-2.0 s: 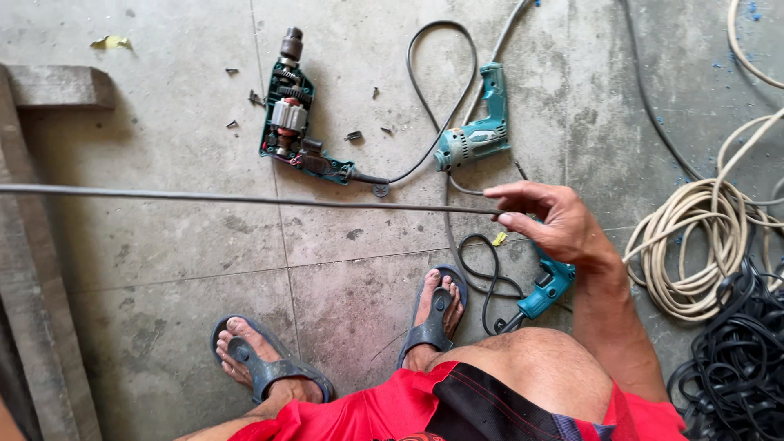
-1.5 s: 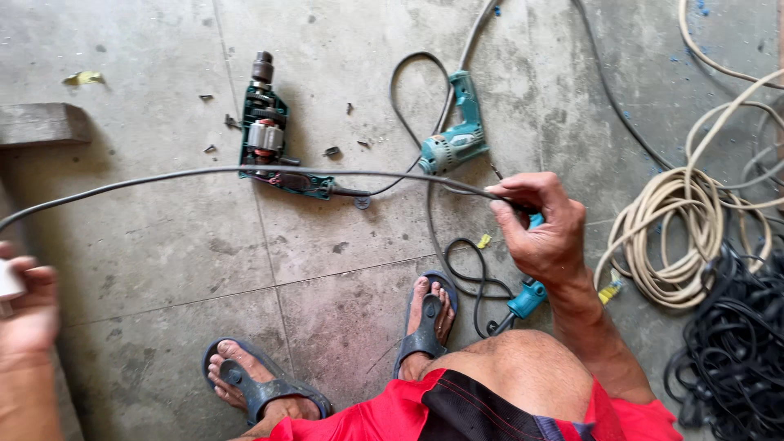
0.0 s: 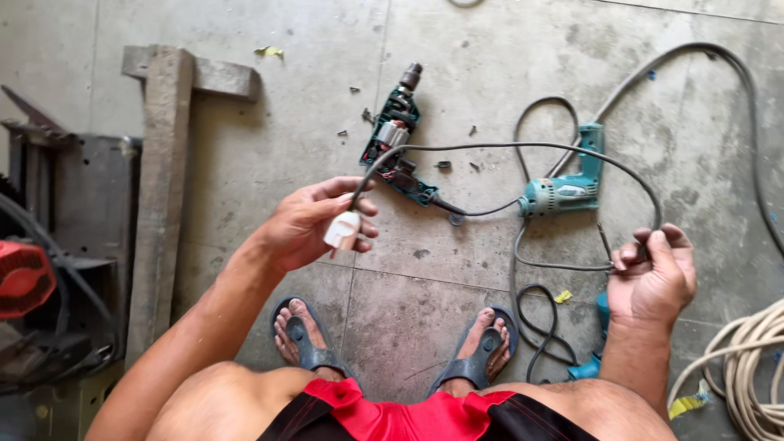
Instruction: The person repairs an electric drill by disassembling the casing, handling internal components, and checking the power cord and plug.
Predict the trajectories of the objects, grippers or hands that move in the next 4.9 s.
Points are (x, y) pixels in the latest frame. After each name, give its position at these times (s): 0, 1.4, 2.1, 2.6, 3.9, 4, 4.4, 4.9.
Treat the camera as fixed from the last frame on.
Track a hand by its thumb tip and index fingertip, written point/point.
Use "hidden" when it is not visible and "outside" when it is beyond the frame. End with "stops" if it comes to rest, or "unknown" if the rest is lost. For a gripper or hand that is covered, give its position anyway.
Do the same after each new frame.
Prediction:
teal Makita drill with screwdriver bit: (598, 333) (649, 329) (527, 304) (527, 303) (548, 312) stops
white plug casing: (343, 230) (360, 215) (357, 210) (360, 215) (377, 227) (373, 224) (379, 223) (389, 218)
dark grey power cord: (564, 146) (578, 100) (526, 101) (528, 103) (547, 101) stops
left hand: (348, 203)/(370, 186) (363, 214)/(383, 168) (353, 186)/(378, 174) (361, 190)/(378, 181) (388, 192)/(405, 175) (367, 172)/(406, 176) (379, 179)/(408, 177) (390, 184)/(414, 174)
right hand: (652, 235)/(666, 230) (675, 360)/(619, 360) (561, 336)/(551, 276) (563, 340)/(555, 280) (584, 353)/(567, 288) stops

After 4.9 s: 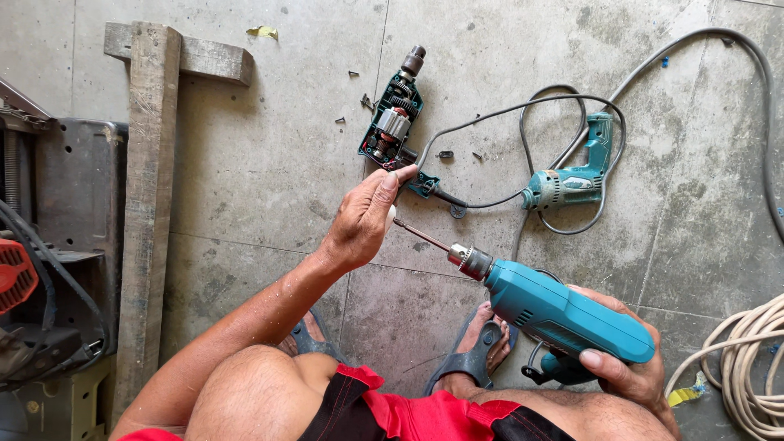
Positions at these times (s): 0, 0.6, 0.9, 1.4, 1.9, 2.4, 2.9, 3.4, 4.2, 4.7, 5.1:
teal Makita drill with screwdriver bit: (559, 316) (580, 312) (674, 353) (694, 365) (690, 366) (665, 344) (567, 302) (517, 288) (487, 272) stops
white plug casing: (391, 214) hidden hidden hidden hidden hidden (414, 202) (390, 220) (408, 237) (395, 234) (405, 223)
dark grey power cord: (561, 97) (618, 94) (654, 113) (621, 103) (600, 97) (611, 98) (596, 82) (545, 91) (553, 94) (547, 97) (539, 96)
left hand: (392, 179)/(417, 167) (412, 200)/(438, 176) (425, 202)/(446, 184) unknown
right hand: (589, 357)/(576, 289) (591, 337)/(578, 290) (604, 376)/(566, 303) (600, 361)/(556, 299) (602, 364)/(557, 300) (599, 360)/(558, 295) (590, 339)/(563, 275) (537, 298)/(527, 279) (412, 239)/(415, 232) (467, 178)/(470, 173) (399, 251)/(411, 212)

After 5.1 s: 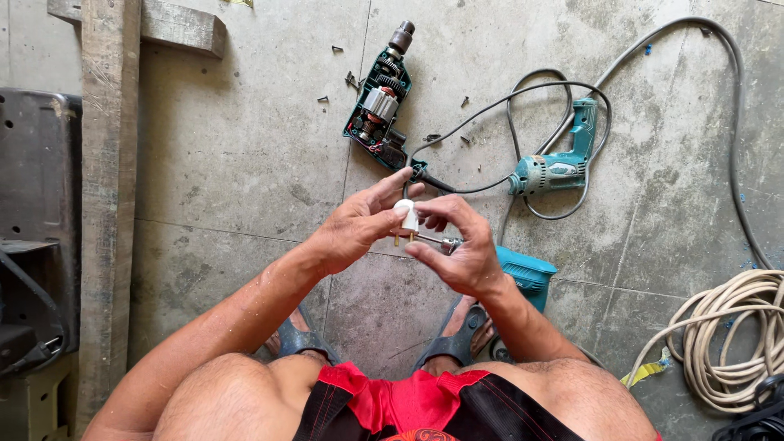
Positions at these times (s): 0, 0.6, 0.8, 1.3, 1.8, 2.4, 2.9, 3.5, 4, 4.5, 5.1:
white plug casing: (405, 216) (412, 206) (417, 205) (405, 198) (377, 170) (397, 197) (413, 211) (426, 228) stops
dark grey power cord: (549, 83) (548, 92) (551, 90) (547, 87) (487, 55) (477, 51) (459, 45) (474, 54) stops
plug insert with metal prongs: hidden hidden hidden hidden (428, 239) (469, 218) (483, 211) (493, 219) stops
left hand: (405, 213)/(410, 169) (413, 209)/(411, 168) (425, 210)/(416, 160) (447, 185)/(428, 204) (371, 124)/(388, 156) (429, 220)/(428, 199) (449, 220)/(442, 223) (459, 235)/(452, 241) stops
right hand: (401, 247)/(414, 204) (429, 222)/(425, 226) (430, 222)/(427, 240) (422, 215)/(419, 245) (443, 247)/(440, 276) (483, 224)/(478, 212) (488, 226)/(496, 220) (488, 224)/(502, 226) (509, 221)/(500, 217) stops

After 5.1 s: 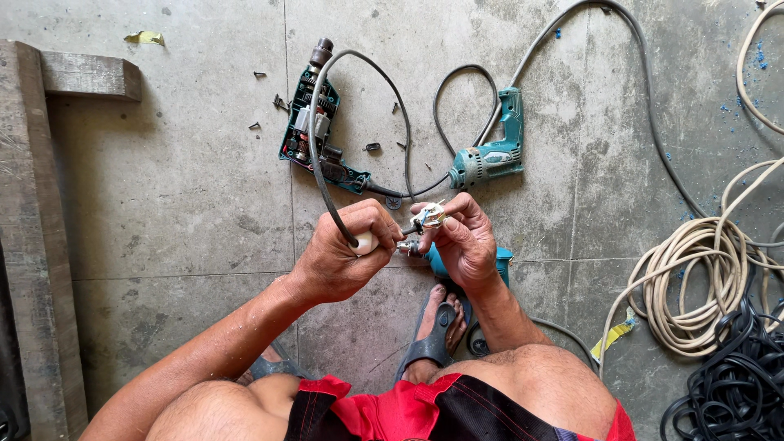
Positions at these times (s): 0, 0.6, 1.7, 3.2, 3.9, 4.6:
white plug casing: (364, 243) (364, 241) (362, 240) (360, 234) (354, 225) (351, 215)
left hand: (395, 244)/(390, 250) (395, 243)/(391, 249) (396, 243)/(390, 247) (394, 237)/(390, 239) (387, 238)/(382, 226) (385, 226)/(372, 206)

